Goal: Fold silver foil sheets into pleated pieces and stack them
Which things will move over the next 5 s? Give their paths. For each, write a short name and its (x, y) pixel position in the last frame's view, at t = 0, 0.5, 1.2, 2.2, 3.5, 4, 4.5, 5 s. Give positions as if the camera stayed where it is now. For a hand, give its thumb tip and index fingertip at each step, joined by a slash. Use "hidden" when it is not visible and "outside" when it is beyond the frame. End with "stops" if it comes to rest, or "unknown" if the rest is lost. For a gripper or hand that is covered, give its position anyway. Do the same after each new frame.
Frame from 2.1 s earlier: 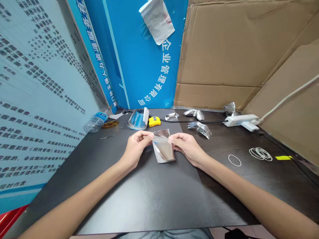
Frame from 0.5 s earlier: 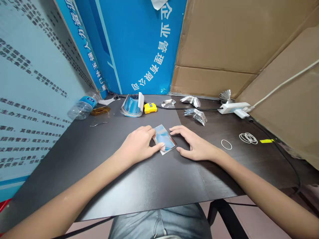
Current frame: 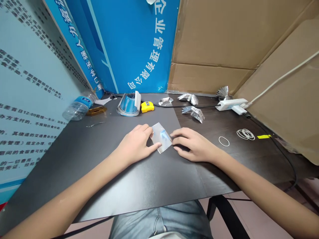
silver foil sheet: (161, 137) (161, 138) (161, 137) (160, 137) (161, 134) (160, 135) (162, 144) (161, 154)
left hand: (160, 144)/(151, 140) (160, 144)/(152, 140) (158, 145)/(152, 139) (161, 148)/(152, 139) (178, 162)/(177, 137) (180, 168)/(175, 133) (162, 142)/(168, 130) (154, 145)/(163, 135)
right hand: (178, 148)/(172, 146) (181, 155)/(171, 148) (182, 152)/(172, 148) (179, 152)/(167, 145) (171, 179)/(163, 145) (171, 178)/(163, 145) (175, 177)/(166, 151) (178, 174)/(172, 162)

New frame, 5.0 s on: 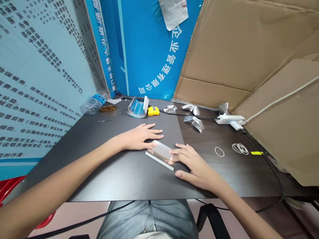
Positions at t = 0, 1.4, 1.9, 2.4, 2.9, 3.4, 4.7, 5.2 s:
silver foil sheet: (161, 154) (165, 141) (165, 142) (164, 142) (164, 142) (159, 135) (157, 142) (161, 138)
left hand: (157, 146)/(165, 138) (162, 128)/(160, 125) (161, 129)/(159, 126) (161, 128)/(158, 126) (160, 129)/(158, 127) (155, 124)/(152, 124) (153, 135)/(152, 138) (155, 137)/(154, 138)
right hand: (175, 174)/(171, 163) (167, 130)/(166, 132) (165, 131)/(165, 133) (165, 131)/(165, 133) (165, 131)/(165, 134) (163, 141)/(160, 135) (164, 155)/(155, 151) (173, 143)/(165, 140)

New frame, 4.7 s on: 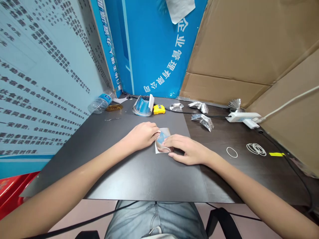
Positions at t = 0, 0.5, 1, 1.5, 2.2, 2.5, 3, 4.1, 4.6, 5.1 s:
silver foil sheet: (163, 141) (168, 137) (168, 136) (168, 135) (169, 135) (169, 135) (168, 135) (168, 129) (170, 137) (169, 134)
left hand: (159, 134)/(158, 137) (161, 136)/(160, 137) (165, 138)/(158, 138) (168, 142)/(159, 135) (169, 143)/(158, 137) (169, 144)/(158, 135) (170, 145)/(158, 136) (179, 160)/(181, 134) (174, 146)/(174, 129) (174, 140)/(168, 123)
right hand: (171, 155)/(162, 150) (180, 142)/(172, 139) (181, 140)/(171, 141) (181, 141)/(171, 137) (183, 140)/(173, 136) (183, 140)/(174, 136) (183, 142)/(171, 137) (177, 156)/(168, 146) stops

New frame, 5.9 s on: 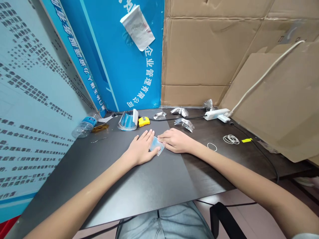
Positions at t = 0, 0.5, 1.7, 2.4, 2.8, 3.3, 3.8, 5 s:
silver foil sheet: (156, 145) (156, 145) (156, 144) (158, 147) (163, 157) (162, 148) (161, 151) (160, 147)
left hand: (160, 148)/(154, 133) (160, 148)/(155, 133) (151, 138)/(153, 137) (142, 139)/(147, 144) (153, 146)/(158, 144) (155, 141)/(156, 139) (156, 140)/(156, 142) (155, 140)/(154, 141)
right hand: (163, 144)/(157, 141) (174, 150)/(167, 149) (161, 138)/(162, 139) (171, 133)/(162, 141) (157, 152)/(155, 155) (157, 145)/(155, 144) (156, 145)/(155, 142) (159, 140)/(158, 140)

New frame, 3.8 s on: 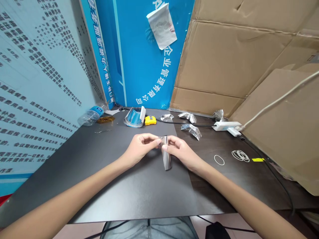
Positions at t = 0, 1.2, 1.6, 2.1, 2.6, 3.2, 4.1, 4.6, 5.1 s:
left hand: (163, 141)/(162, 143) (163, 141)/(159, 141) (164, 143)/(160, 143) (164, 145)/(163, 144) (164, 145)/(163, 144) (163, 143)/(160, 143) (162, 144)/(158, 145) (160, 144)/(156, 146) (158, 148)/(155, 145)
right hand: (162, 146)/(160, 143) (166, 142)/(165, 141) (167, 141)/(166, 142) (167, 141)/(167, 143) (166, 143)/(167, 143) (170, 139)/(167, 139) (166, 140)/(165, 145) (166, 143)/(166, 148) (164, 147)/(165, 150)

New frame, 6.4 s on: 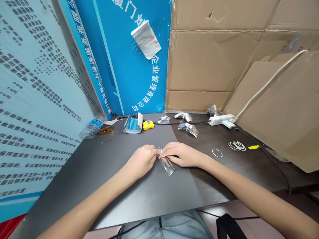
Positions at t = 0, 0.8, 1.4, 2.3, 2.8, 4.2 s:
silver foil sheet: (166, 163) (165, 162) (165, 162) (164, 161) (164, 160) (164, 152)
left hand: (156, 154)/(160, 159) (156, 157)/(158, 160) (156, 158)/(157, 162) (154, 161)/(158, 160) (158, 156)/(159, 158) (158, 145)/(156, 152)
right hand: (169, 156)/(160, 161) (170, 160)/(161, 160) (175, 165)/(163, 160) (172, 168)/(167, 173) (176, 181)/(165, 177) (168, 150)/(165, 146)

